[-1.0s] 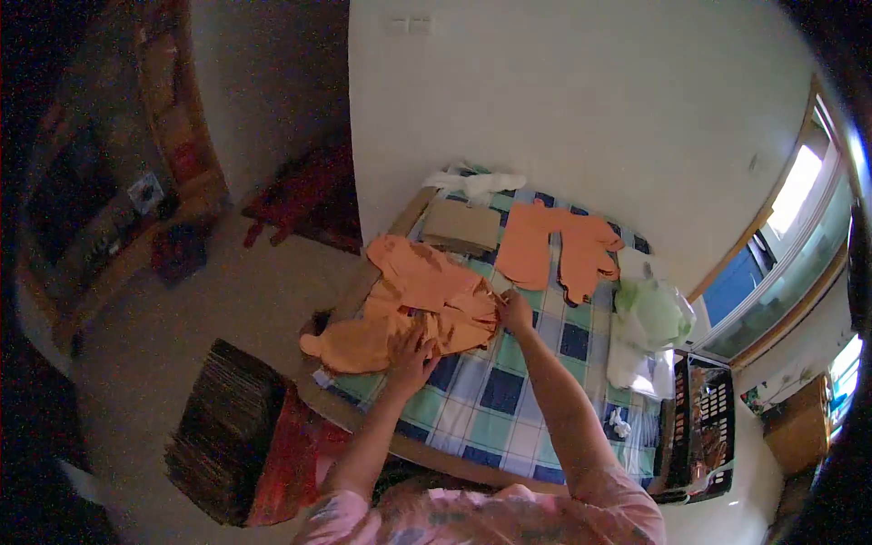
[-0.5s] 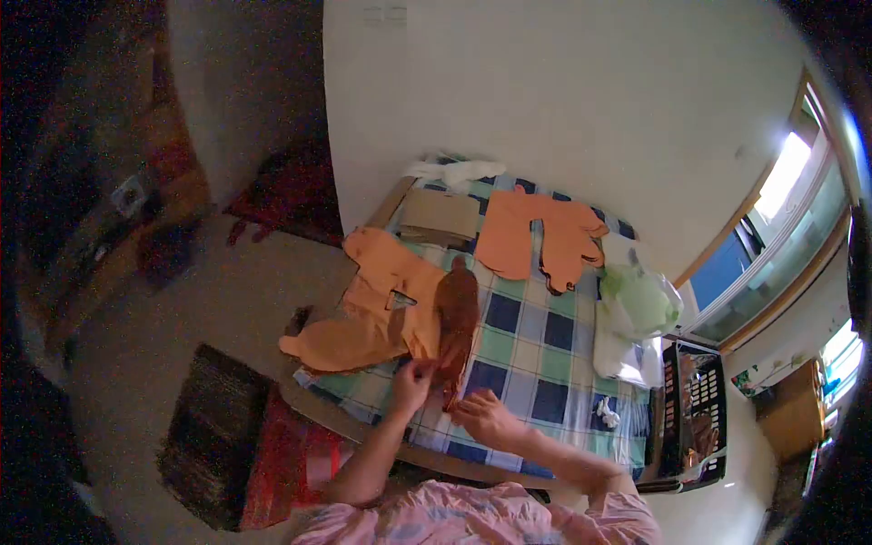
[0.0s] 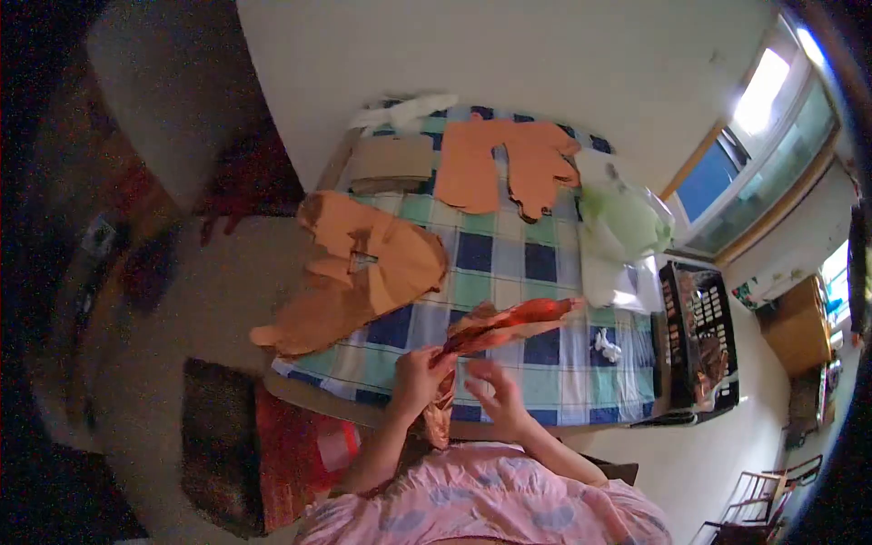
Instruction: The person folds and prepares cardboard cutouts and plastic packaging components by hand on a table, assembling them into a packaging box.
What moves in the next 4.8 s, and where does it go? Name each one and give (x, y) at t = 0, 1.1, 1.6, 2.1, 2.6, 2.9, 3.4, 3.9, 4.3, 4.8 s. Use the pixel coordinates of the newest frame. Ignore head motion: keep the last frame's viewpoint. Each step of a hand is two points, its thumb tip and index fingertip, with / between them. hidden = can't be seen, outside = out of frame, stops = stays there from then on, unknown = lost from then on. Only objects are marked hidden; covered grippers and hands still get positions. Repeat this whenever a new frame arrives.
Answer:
copper foil letter A balloon: (480, 334) (490, 328) (498, 307) (503, 292) (517, 290) stops
lobed copper foil balloon: (538, 163) (538, 163) (538, 163) (538, 163) (538, 161) (535, 163) (550, 138) (557, 210) (527, 286) (509, 304)
left hand: (456, 357)/(447, 353) (423, 297)/(412, 291) (429, 279)/(424, 272) (467, 314)/(470, 293) (500, 254)/(500, 238) (528, 233)/(529, 211) (530, 232)/(528, 211) (501, 219)/(513, 235) (501, 298)/(494, 300) (460, 355)/(460, 331)
right hand: (463, 393)/(461, 383) (566, 302)/(570, 297) (573, 275)/(590, 260) (545, 279)/(548, 258) (528, 201)/(535, 194) (530, 198)/(536, 203) (581, 108)/(584, 114) (551, 254)/(551, 248) (518, 340)/(517, 319) (517, 318)/(522, 290)

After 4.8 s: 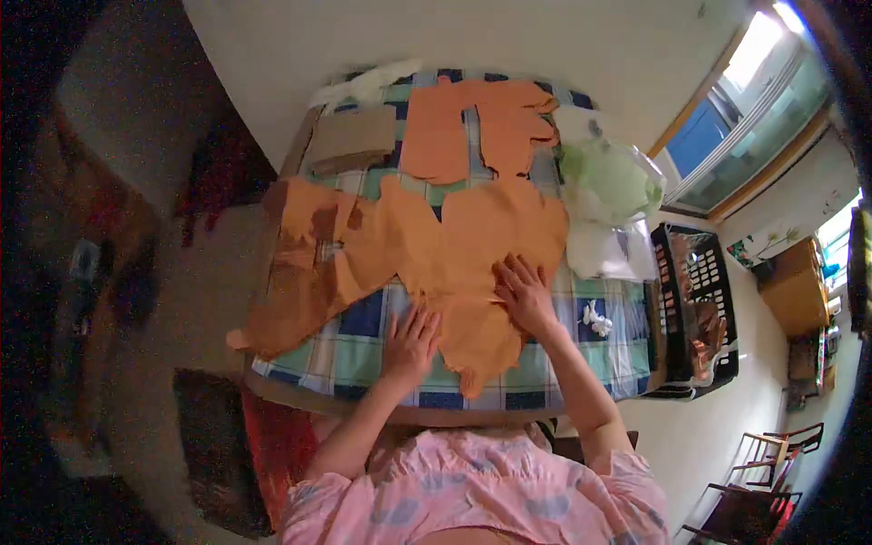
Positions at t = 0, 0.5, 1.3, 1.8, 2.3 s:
left hand: (437, 340)/(435, 315) (442, 343)/(444, 316) (428, 217)/(429, 202) (428, 166)/(423, 167) (433, 170)/(433, 165)
right hand: (495, 296)/(499, 266) (501, 302)/(498, 275) (493, 226)/(489, 202) (470, 199)/(463, 183) (463, 174)/(462, 172)

